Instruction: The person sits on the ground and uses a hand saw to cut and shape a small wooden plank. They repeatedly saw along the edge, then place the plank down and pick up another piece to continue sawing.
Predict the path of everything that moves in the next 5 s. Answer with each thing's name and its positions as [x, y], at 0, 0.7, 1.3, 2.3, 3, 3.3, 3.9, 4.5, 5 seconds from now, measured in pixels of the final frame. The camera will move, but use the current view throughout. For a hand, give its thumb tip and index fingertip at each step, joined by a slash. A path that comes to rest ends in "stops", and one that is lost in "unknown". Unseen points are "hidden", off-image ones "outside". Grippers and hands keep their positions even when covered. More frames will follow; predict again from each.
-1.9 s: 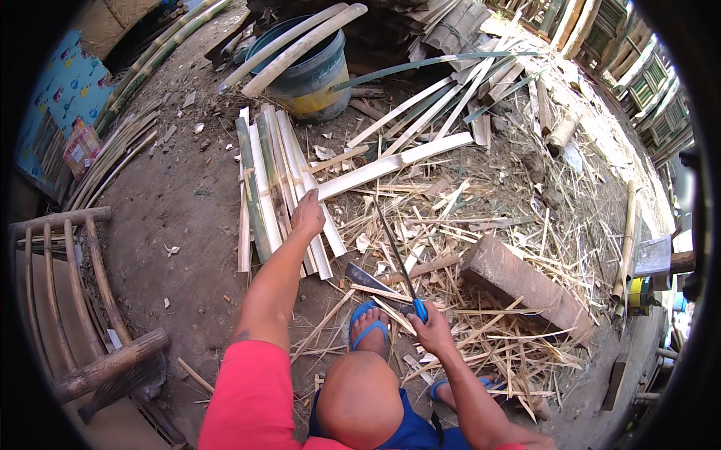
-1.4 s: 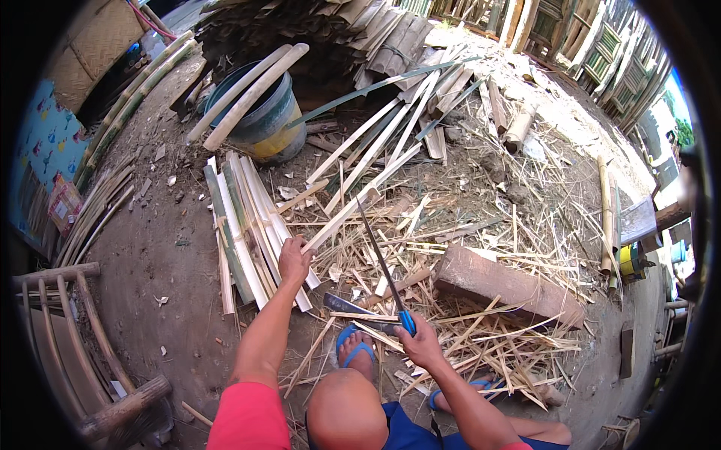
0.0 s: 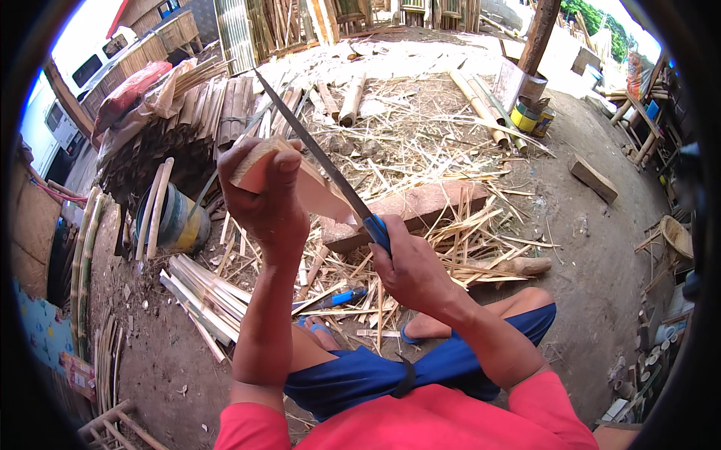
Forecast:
blue-handled machete: [329, 169] [328, 178] [327, 159] [340, 201] [355, 223] [339, 215] [375, 237] [307, 148] [361, 222]
wide split bamboo slat: [306, 189] [306, 194] [308, 193] [292, 188] [281, 216] [276, 206] [265, 196] [302, 182] [292, 191]
left hand: [293, 155]/[256, 145] [289, 171]/[253, 156] [294, 162]/[256, 149] [246, 162]/[238, 145] [221, 236]/[205, 201] [202, 206]/[199, 184] [178, 185]/[182, 142] [279, 131]/[244, 143] [259, 147]/[231, 159]
right hand: [373, 243]/[380, 221] [369, 246]/[378, 228] [375, 248]/[384, 225] [366, 258]/[372, 248] [373, 265]/[381, 257] [359, 268]/[366, 255] [386, 270]/[392, 264] [361, 237]/[369, 222] [381, 258]/[388, 254]

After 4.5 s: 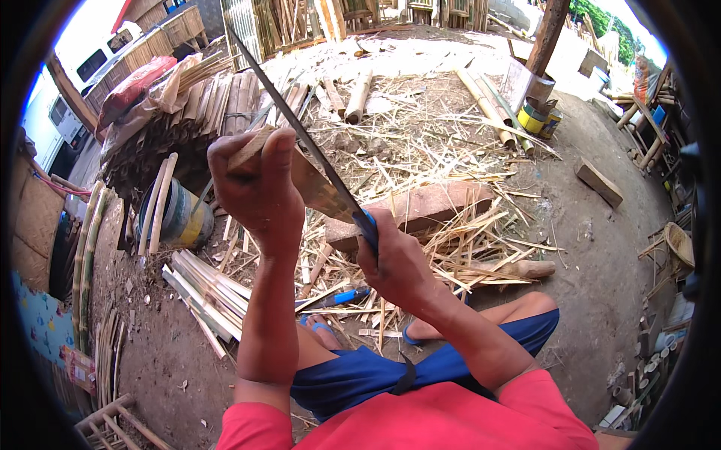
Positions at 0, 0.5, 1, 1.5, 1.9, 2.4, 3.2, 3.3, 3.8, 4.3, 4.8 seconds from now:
blue-handled machete: [312, 147] [366, 222] [316, 187] [359, 216] [375, 225] [336, 121] [305, 162] [333, 197] [338, 204] [448, 222] [393, 236]
wide split bamboo slat: [306, 182] [294, 192] [287, 186] [281, 179] [271, 175] [314, 186] [294, 173] [300, 172] [288, 164] [272, 162] [292, 154]
left hand: [283, 131]/[246, 142] [262, 147]/[233, 158] [254, 155]/[232, 162] [245, 147]/[225, 152] [225, 133]/[201, 138] [297, 142]/[247, 107] [281, 131]/[244, 107] [285, 135]/[247, 109] [277, 135]/[261, 111] [291, 176]/[270, 169] [310, 178]/[305, 163]
right hand: [365, 239]/[374, 224] [385, 258]/[393, 254] [356, 247]/[364, 232] [373, 248]/[382, 242] [383, 256]/[390, 249] [386, 250]/[393, 221] [360, 240]/[365, 226] [377, 245]/[380, 234] [366, 256]/[370, 242] [433, 263]/[440, 257] [397, 280]/[403, 272]

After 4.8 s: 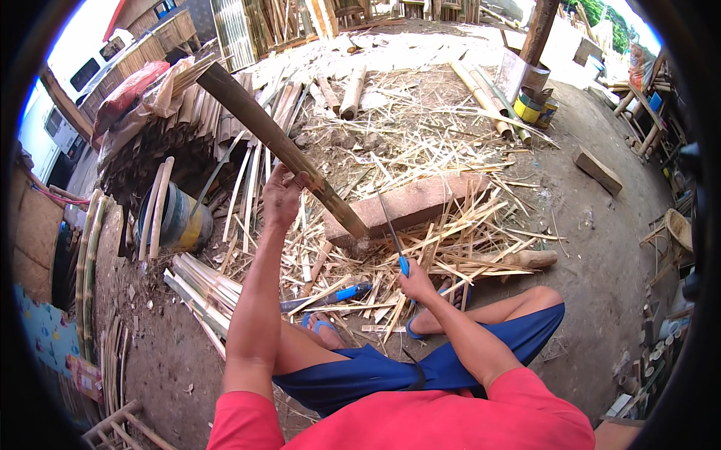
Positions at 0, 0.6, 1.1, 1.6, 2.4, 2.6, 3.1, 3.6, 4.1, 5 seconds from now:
blue-handled machete: [392, 231] [318, 185] [350, 205] [362, 204] [379, 223] [379, 227] [345, 200] [339, 205] [309, 196] [331, 205]
wide split bamboo slat: [287, 152] [287, 177] [283, 191] [272, 192] [266, 190] [269, 173] [282, 188] [270, 188] [265, 193] [271, 198]
left hand: [306, 175]/[300, 160] [268, 148]/[254, 141] [260, 163]/[250, 168] [245, 163]/[239, 173] [228, 171]/[227, 168] [232, 176]/[235, 151] [259, 188]/[264, 171] [231, 185]/[239, 173] [229, 186]/[237, 171] [258, 177]/[247, 164]
right hand: [398, 274]/[404, 266] [365, 251]/[368, 227] [359, 248]/[365, 233] [370, 244]/[375, 241] [395, 262]/[401, 253] [389, 263]/[395, 252] [358, 247]/[365, 228] [365, 253]/[371, 245] [362, 262]/[366, 251] [362, 258]/[366, 243]

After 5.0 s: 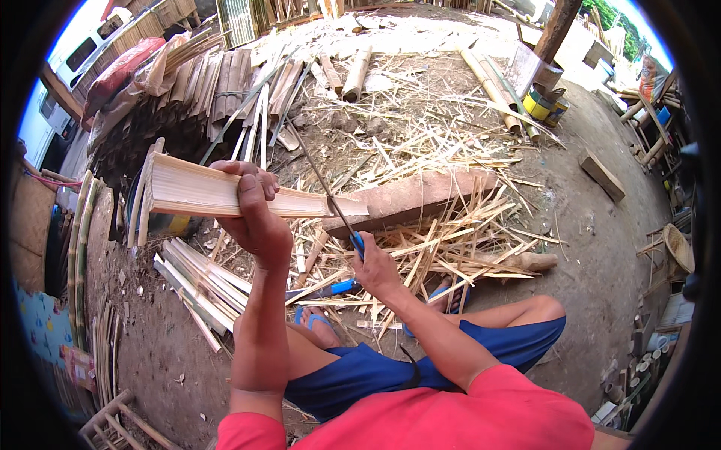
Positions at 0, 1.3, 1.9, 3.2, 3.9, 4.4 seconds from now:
blue-handled machete: [331, 197] [334, 238] [338, 234] [503, 238] [547, 186] [478, 237]
wide split bamboo slat: [265, 200] [199, 171] [204, 297] hidden hidden hidden
bundle of long bamboo shavings: [462, 241] [462, 241] [462, 241] [462, 267] [500, 192] [415, 151]
left hand: [250, 175]/[237, 159] [244, 213]/[231, 209] [222, 298]/[201, 298] [433, 282]/[418, 255] [463, 206]/[461, 190] [351, 267]/[351, 267]
right hand: [362, 256]/[368, 239] [377, 275]/[381, 265] [371, 273]/[379, 271] [478, 272]/[485, 279] [503, 201]/[503, 199] [465, 245]/[468, 254]

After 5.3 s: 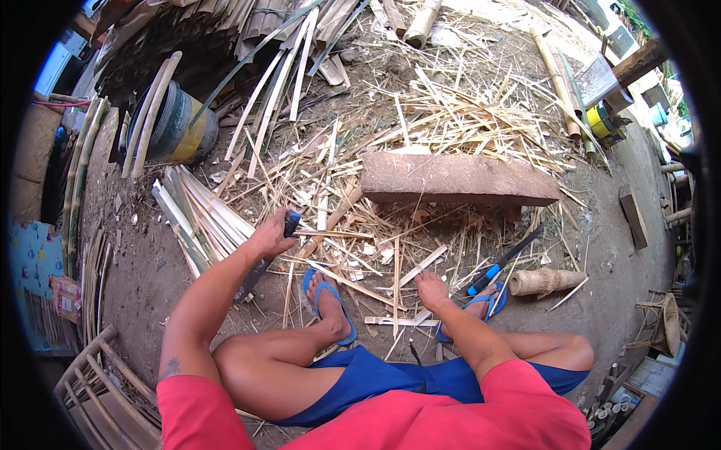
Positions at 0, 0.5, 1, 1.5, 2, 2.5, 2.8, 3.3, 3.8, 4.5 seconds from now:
blue-handled broad knife: [266, 259] [263, 315] [268, 310] [273, 303] stops
bunch of bamboo scraps and splinters: [336, 208] [336, 208] [336, 208] [321, 210] [324, 200] [313, 125] [451, 88] [472, 117] hidden hidden
small handful of bamboo splinters: hidden hidden hidden hidden hidden hidden hidden [400, 235] [442, 193] [634, 82]
left hand: [292, 241]/[284, 213] [281, 306]/[274, 284] [337, 241]/[339, 233] [289, 219]/[275, 211] [308, 210]/[289, 208] [309, 124]/[292, 130] [439, 50]/[409, 37] [362, 228]/[342, 225] [422, 194]/[427, 199] [468, 186]/[451, 180]
right hand: [422, 286]/[421, 281] [391, 257]/[400, 255] [426, 252]/[448, 249] [347, 232]/[368, 219] [341, 217]/[365, 232] [319, 130]/[316, 137] [491, 82]/[488, 91] [427, 230]/[445, 230] [440, 197]/[440, 197] [648, 53]/[646, 48]

